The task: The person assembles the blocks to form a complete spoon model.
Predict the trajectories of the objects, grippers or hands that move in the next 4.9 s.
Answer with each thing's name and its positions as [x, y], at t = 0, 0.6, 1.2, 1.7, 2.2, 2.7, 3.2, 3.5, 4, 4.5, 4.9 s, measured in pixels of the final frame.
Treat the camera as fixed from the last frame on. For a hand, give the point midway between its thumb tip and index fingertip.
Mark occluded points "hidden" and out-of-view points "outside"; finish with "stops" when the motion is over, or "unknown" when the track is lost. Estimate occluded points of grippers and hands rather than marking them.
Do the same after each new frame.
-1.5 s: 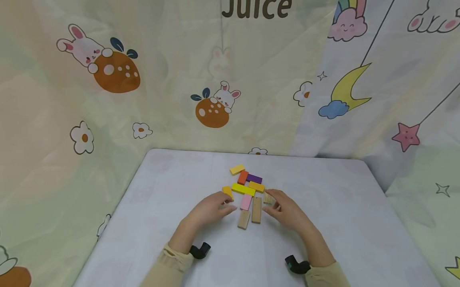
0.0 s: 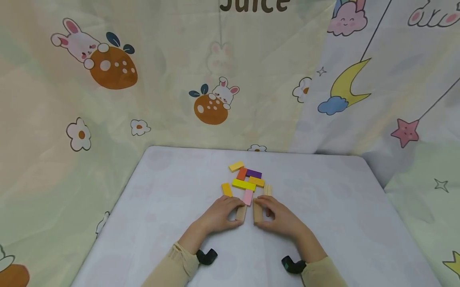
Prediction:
short brown wooden block: [242, 213] [250, 210] [238, 202] [240, 196] [237, 199] stops
long brown wooden block: [257, 211] [265, 209] [252, 214] [245, 219] [236, 223] [237, 219] stops
left hand: [246, 215] [254, 212] [238, 206] [238, 198] [235, 200] [236, 200] stops
right hand: [256, 213] [267, 210] [254, 216] [245, 221] [234, 226] [237, 224] [236, 223] [236, 223] [236, 223] [240, 217] [263, 204]

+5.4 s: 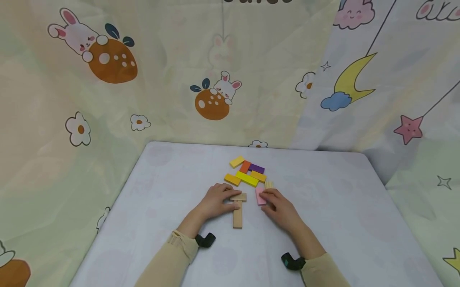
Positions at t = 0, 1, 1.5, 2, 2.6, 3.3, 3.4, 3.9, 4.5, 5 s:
pink block: [261, 196] [260, 200] [246, 214] [237, 235] stops
right hand: [261, 202] [260, 203] [247, 218] [237, 240] [237, 244] [236, 243] [236, 243] [236, 242] [248, 222] [274, 188]

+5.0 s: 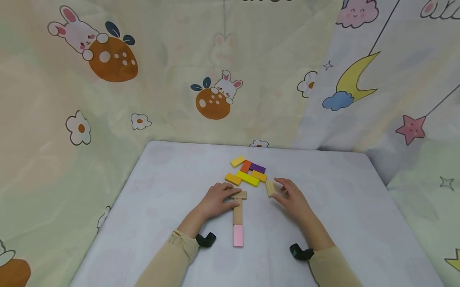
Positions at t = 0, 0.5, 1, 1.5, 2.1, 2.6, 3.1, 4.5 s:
pale striped wooden block: [271, 189] [271, 189] [271, 189] [269, 189] [260, 199] [244, 236] [237, 255] [237, 259]
right hand: [275, 188] [274, 190] [273, 189] [272, 191] [262, 200] [245, 238] [238, 258] [237, 267]

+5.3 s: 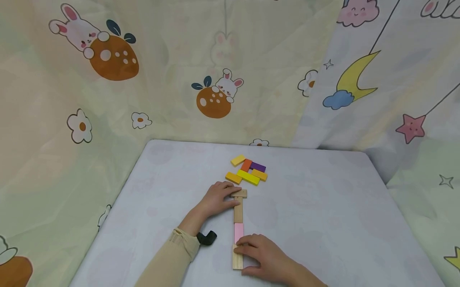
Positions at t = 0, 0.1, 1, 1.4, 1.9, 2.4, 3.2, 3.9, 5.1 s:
long bright yellow block: [249, 177] [249, 177] [248, 177] [259, 182] [259, 182] [249, 184] [240, 184] stops
right hand: [239, 265] [240, 260] [255, 186] [267, 187] [268, 185] [259, 185] [249, 186] [249, 187] [245, 176]

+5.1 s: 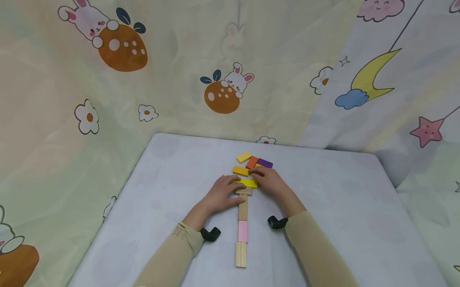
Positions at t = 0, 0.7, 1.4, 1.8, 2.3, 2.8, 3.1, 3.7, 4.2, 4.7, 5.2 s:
red-orange block: [252, 163] [252, 156] stops
right hand: [251, 174] [247, 165] [243, 162] [241, 165] [243, 164] [242, 167] [239, 170] [239, 169] [239, 169] [240, 169] [257, 166]

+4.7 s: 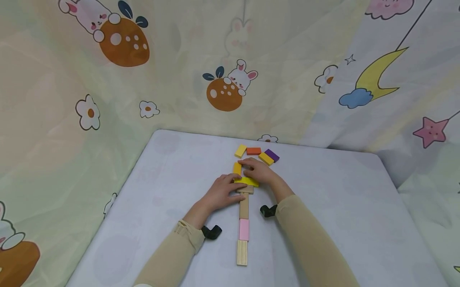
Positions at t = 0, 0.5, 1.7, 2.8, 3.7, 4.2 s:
golden yellow block: [267, 159] [267, 159] [264, 164] [263, 165] [262, 167] [257, 170]
right hand: [242, 167] [258, 165] [274, 169] [265, 164] [263, 167] [259, 170]

